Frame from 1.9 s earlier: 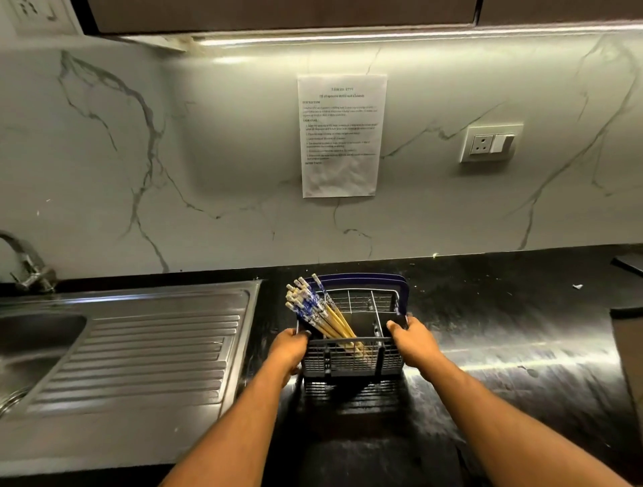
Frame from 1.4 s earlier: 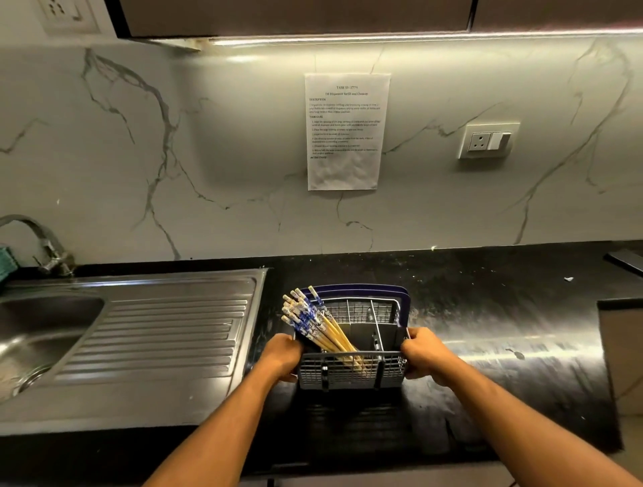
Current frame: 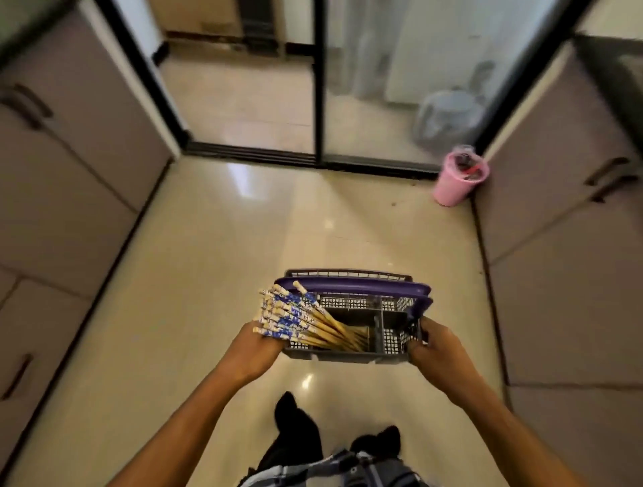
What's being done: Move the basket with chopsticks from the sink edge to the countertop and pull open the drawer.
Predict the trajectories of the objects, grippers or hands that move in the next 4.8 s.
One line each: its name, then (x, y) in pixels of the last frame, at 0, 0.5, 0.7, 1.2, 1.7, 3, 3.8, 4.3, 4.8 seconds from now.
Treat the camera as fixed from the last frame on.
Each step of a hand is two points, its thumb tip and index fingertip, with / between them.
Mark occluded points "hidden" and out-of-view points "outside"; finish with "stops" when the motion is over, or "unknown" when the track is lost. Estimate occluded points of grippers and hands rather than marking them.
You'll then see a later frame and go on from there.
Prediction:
grey cutlery basket with purple handle: (350, 321) (115, 307) (46, 301) outside outside outside stops
left hand: (287, 335)/(299, 329) (47, 377)/(60, 365) outside outside outside outside outside outside outside
right hand: (403, 339)/(397, 326) (159, 285)/(134, 275) (88, 265)/(65, 259) outside outside outside outside outside outside

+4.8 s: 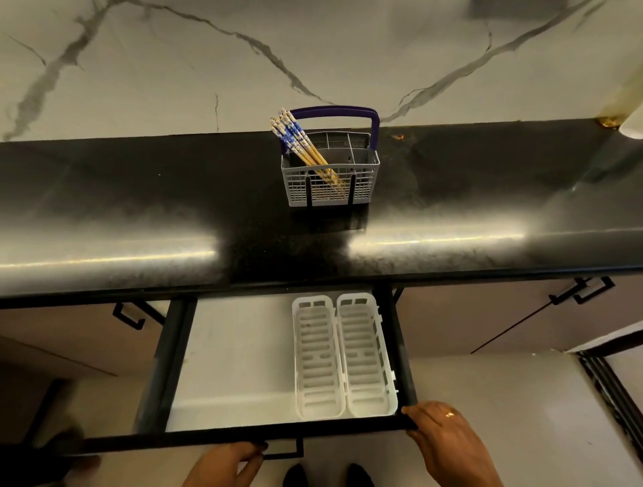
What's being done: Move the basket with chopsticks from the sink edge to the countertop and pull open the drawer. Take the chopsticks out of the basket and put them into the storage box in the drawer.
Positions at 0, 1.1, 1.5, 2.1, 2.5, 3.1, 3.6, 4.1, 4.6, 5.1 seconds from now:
pair of blue-patterned wooden chopsticks: hidden hidden hidden hidden (316, 133) (315, 27) (343, 77) (351, 215) (361, 344) (350, 366)
left hand: (265, 461)/(271, 455) (302, 368)/(293, 331) (286, 229)/(286, 221) (264, 135)/(266, 136) (247, 106)/(253, 107) outside outside (347, 151)/(348, 132) (347, 280)/(341, 266) (306, 270)/(309, 264)
right hand: (415, 467)/(407, 429) (392, 380)/(397, 374) (346, 227)/(345, 231) (301, 138)/(302, 138) (307, 111)/(310, 110) outside (343, 77)/(336, 85) (350, 219)/(346, 224) (361, 344)/(356, 349) (355, 358)/(351, 357)

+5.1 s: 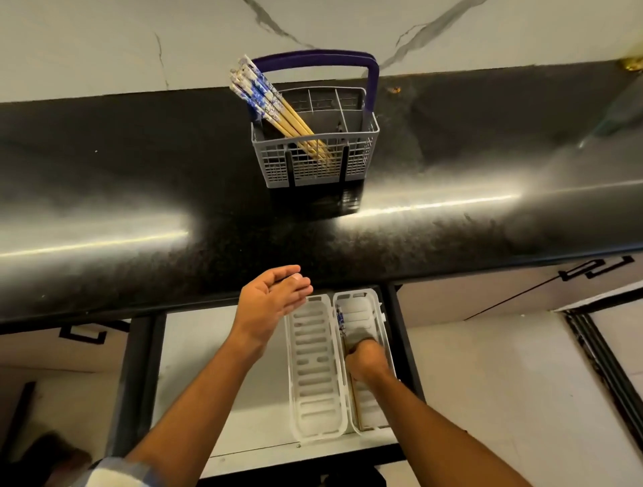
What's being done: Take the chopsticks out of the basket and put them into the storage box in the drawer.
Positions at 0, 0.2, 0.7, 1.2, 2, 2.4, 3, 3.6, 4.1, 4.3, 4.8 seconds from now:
pair of blue-patterned wooden chopsticks: (350, 370) (348, 371) (349, 373) (347, 372) hidden hidden hidden hidden hidden hidden (351, 397)
pair of blue-patterned wooden chopsticks: hidden hidden hidden hidden hidden hidden (268, 58) outside outside outside (375, 364)
left hand: (294, 277)/(298, 268) (282, 277)/(288, 271) (269, 275)/(277, 268) (253, 285)/(261, 277) (220, 141)/(227, 137) (177, 66)/(186, 65) outside unknown
right hand: (355, 360)/(351, 360) (351, 355)/(350, 357) (354, 363)/(350, 365) (354, 359)/(348, 362) (283, 111)/(278, 112) (257, 89)/(258, 90) (261, 36)/(264, 53) outside outside (353, 15)/(343, 29) (372, 369)/(366, 378)

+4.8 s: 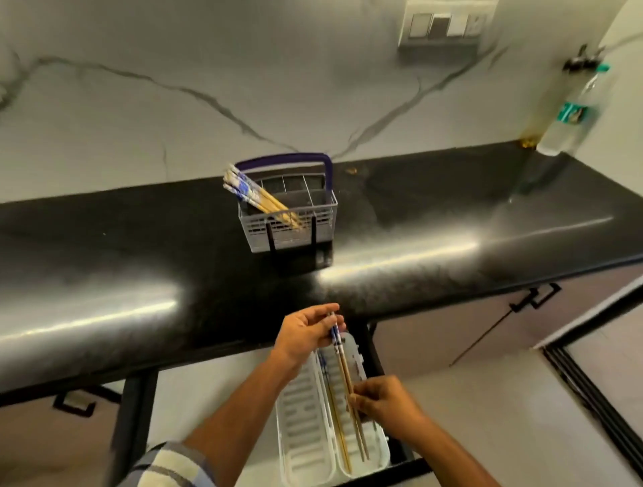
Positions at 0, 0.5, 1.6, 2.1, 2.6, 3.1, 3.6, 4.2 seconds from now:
white slotted storage box: (332, 414) (332, 414) (332, 414) (332, 414) (334, 432) (336, 444) stops
pair of blue-patterned wooden chopsticks: (348, 387) (339, 393) (339, 408) (339, 409) (347, 437) stops
left hand: (332, 324)/(337, 313) (324, 340)/(324, 326) (302, 442)/(309, 438) (329, 480)/(330, 476) outside (316, 476)/(317, 475) (281, 419)/(286, 422) (272, 439)/(277, 441)
right hand: (351, 402)/(346, 410) (345, 408)/(346, 419) (351, 408)/(351, 404) (350, 410)/(348, 410) (357, 413)/(356, 413) (362, 409)/(359, 410) (352, 417)/(349, 416) (348, 429)/(349, 410)

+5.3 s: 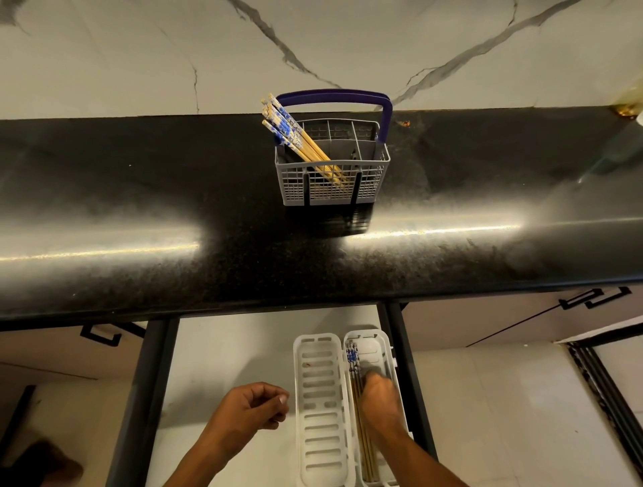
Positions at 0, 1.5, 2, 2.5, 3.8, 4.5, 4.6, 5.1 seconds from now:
pair of blue-patterned wooden chopsticks: hidden hidden hidden (306, 93) outside outside outside (376, 268)
left hand: (282, 401)/(288, 402) (276, 216)/(280, 212) (253, 138)/(260, 142) (224, 69)/(235, 69) unknown
right hand: (361, 389)/(358, 390) (319, 212)/(318, 203) (284, 131)/(292, 133) (278, 54)/(284, 73) outside outside outside (375, 272)/(367, 277)

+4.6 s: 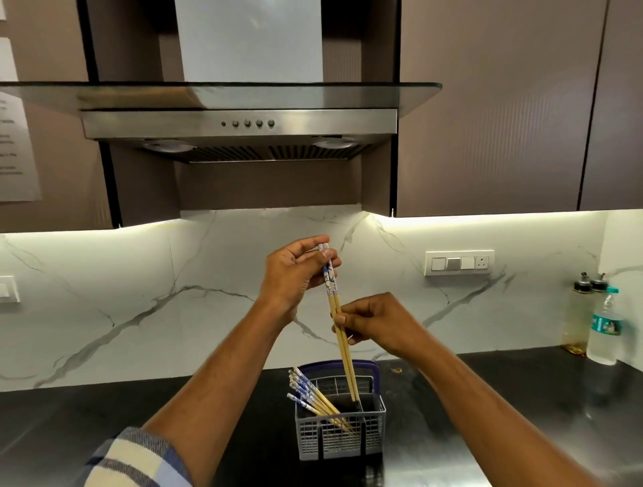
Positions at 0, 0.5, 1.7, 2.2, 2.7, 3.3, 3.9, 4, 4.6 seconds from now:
pair of blue-patterned wooden chopsticks: (340, 323) outside outside outside outside hidden hidden hidden hidden
pair of blue-patterned wooden chopsticks: hidden hidden hidden hidden hidden hidden (314, 407) (312, 401) (309, 318)
left hand: (327, 250)/(328, 239) (362, 439)/(362, 425) outside outside outside (288, 402)/(289, 401) (292, 383)/(293, 386) (286, 376)/(287, 379) (293, 262)/(300, 259)
right hand: (337, 317)/(332, 321) outside outside outside outside (332, 427)/(330, 435) (330, 412)/(328, 417) (331, 409)/(331, 414) (312, 328)/(307, 325)

